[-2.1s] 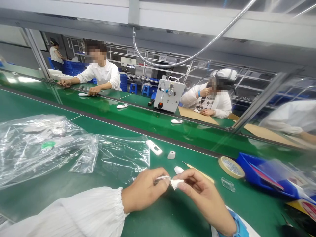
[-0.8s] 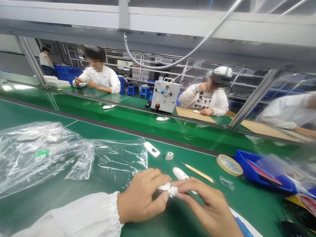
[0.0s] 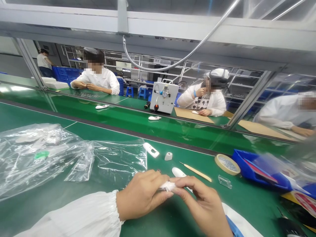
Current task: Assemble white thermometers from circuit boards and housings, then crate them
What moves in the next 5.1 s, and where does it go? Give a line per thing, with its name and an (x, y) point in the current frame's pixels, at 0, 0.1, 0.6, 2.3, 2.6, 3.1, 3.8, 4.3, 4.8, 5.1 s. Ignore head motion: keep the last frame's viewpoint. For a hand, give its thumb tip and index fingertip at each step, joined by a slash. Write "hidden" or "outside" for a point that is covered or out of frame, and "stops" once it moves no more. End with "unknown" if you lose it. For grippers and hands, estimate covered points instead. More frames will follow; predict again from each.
white thermometer housing with circuit board: (163, 187) (163, 187) (156, 190) (156, 173) (153, 172) (160, 173) (161, 170) stops
white thermometer back cover: (181, 174) (181, 174) (181, 174) (181, 174) (181, 174) (180, 176) (181, 188) (182, 184) (180, 185) (184, 187)
left hand: (169, 193)/(171, 183) (168, 193)/(169, 182) (167, 169)/(168, 182) (155, 158)/(156, 155) (152, 153)/(156, 155) (154, 158)/(158, 157) (152, 156)/(158, 152) (155, 159)/(158, 155) (156, 159)/(159, 154) (154, 157)/(156, 150)
right hand: (176, 187)/(175, 188) (175, 186)/(174, 188) (175, 174)/(169, 164) (174, 170)/(168, 164) (181, 169)/(177, 163) (184, 179)/(186, 184) (185, 192)/(181, 193) (183, 189)/(180, 187) (173, 179)/(165, 169) (182, 173)/(180, 163)

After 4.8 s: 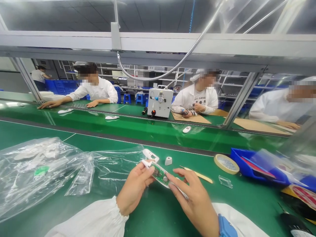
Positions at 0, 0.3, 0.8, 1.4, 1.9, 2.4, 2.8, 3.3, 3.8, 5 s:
white thermometer housing with circuit board: (160, 175) (161, 173) (159, 171) (159, 176) (160, 179) (159, 180) (160, 181) (159, 182) stops
white thermometer back cover: (180, 189) (184, 191) (183, 190) (174, 182) (166, 181) (165, 182) (163, 182) (162, 183) (163, 184) (163, 187)
left hand: (155, 165)/(158, 159) (153, 163)/(155, 156) (152, 164)/(152, 156) (155, 170)/(161, 165) (164, 183)/(164, 169) (165, 183)/(163, 168) (166, 187)/(163, 170) (164, 183)/(163, 169) (165, 186)/(162, 169) (164, 188)/(165, 172)
right hand: (173, 184)/(165, 174) (181, 177)/(179, 167) (185, 194)/(185, 195) (174, 186)/(172, 182) (170, 187)/(167, 179) (170, 189)/(166, 180) (170, 190)/(167, 180) (166, 189)/(164, 177) (167, 191)/(165, 178) (166, 195)/(164, 180)

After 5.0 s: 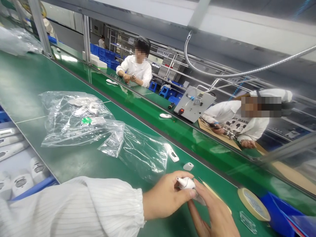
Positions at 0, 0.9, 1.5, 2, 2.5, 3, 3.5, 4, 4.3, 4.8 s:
white thermometer housing with circuit board: (189, 186) (202, 197) (200, 197) (199, 181) (201, 186) (196, 182) (198, 186) (206, 193) (203, 195) (202, 185)
white thermometer back cover: (195, 192) (204, 201) (203, 201) (199, 186) (201, 190) (195, 187) (199, 190) (207, 196) (205, 198) (204, 182)
left hand: (196, 194)/(195, 178) (202, 200)/(205, 190) (202, 199)/(202, 194) (196, 180)/(193, 173) (195, 184)/(196, 180) (193, 178)/(191, 171) (195, 182)/(193, 175) (202, 190)/(203, 187) (198, 190)/(201, 191) (195, 177)/(194, 171)
right hand: (191, 200)/(193, 184) (207, 198)/(204, 189) (207, 196)/(200, 193) (205, 193)/(203, 181) (210, 199)/(207, 186) (205, 190)/(201, 178) (204, 192)/(199, 181) (209, 196)/(205, 190) (207, 198)/(200, 192) (215, 195)/(210, 182)

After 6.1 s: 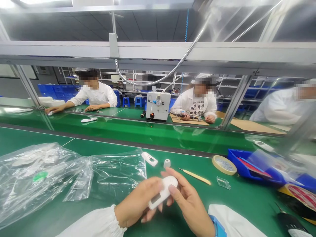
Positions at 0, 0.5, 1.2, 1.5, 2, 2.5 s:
white thermometer housing with circuit board: (162, 192) (163, 190) (163, 187) (165, 179) (164, 182) (166, 178)
white thermometer back cover: (164, 194) (164, 193) (164, 190) (166, 183) (165, 186) (167, 176)
left hand: (164, 179)/(168, 191) (170, 196)/(171, 194) (168, 189)/(172, 194) (161, 187)/(164, 178) (159, 188)/(163, 184) (167, 190)/(165, 171)
right hand: (170, 184)/(165, 169) (169, 185)/(166, 179) (170, 179)/(166, 180) (173, 178)/(171, 170) (170, 184)/(167, 178) (173, 175)/(168, 171)

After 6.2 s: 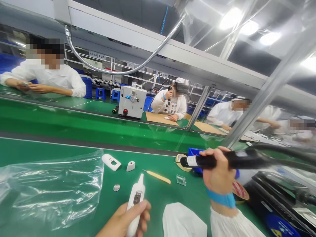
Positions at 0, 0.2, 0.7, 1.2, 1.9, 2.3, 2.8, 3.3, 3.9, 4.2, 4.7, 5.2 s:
white thermometer housing with circuit board: hidden (130, 197) (129, 191) (132, 199) (135, 202) stops
white thermometer back cover: hidden (131, 193) (130, 188) (133, 196) (137, 199) (136, 201) (138, 198) stops
black electric screwdriver: (222, 161) (209, 187) (191, 204) (189, 209) (171, 220) (166, 227) (219, 161) (204, 152) (203, 152) (213, 152) (207, 156) (213, 156)
right hand: (215, 149)/(219, 148) (219, 170)/(215, 165) (203, 184)/(201, 175) (210, 184)/(205, 178) (196, 202)/(193, 187) (191, 207)/(189, 191) (210, 148)/(217, 147) (201, 142)/(201, 140) (200, 142)/(200, 141) (204, 142)/(207, 140) (204, 145)/(203, 144) (207, 144)/(207, 144)

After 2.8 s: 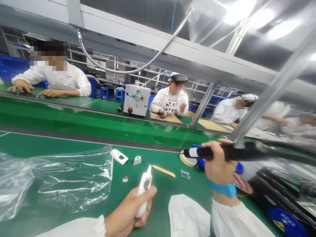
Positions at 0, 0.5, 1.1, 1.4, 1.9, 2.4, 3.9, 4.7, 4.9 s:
white thermometer housing with circuit board: (144, 192) (144, 192) (143, 192) (143, 191) (143, 191) (143, 191) (135, 181) (140, 186) (142, 190)
white thermometer back cover: (146, 188) (145, 188) (145, 188) (145, 188) (144, 188) (145, 188) (136, 178) (141, 183) (144, 186)
black electric screwdriver: (222, 153) (208, 148) (206, 147) (216, 147) (210, 151) (216, 151) (204, 178) (202, 183) (201, 188)
left hand: (152, 183)/(154, 191) (158, 188)/(155, 191) (158, 189)/(155, 192) (158, 187)/(155, 191) (157, 187)/(155, 190) (157, 186)/(154, 190) (149, 182)/(145, 180) (139, 169)/(151, 181) (139, 171)/(152, 185)
right hand: (213, 143)/(220, 142) (205, 138)/(205, 137) (204, 139)/(204, 137) (208, 137)/(211, 136) (208, 140)/(207, 140) (210, 140)/(210, 140) (204, 167)/(203, 164) (212, 175)/(208, 168) (209, 182)/(205, 170)

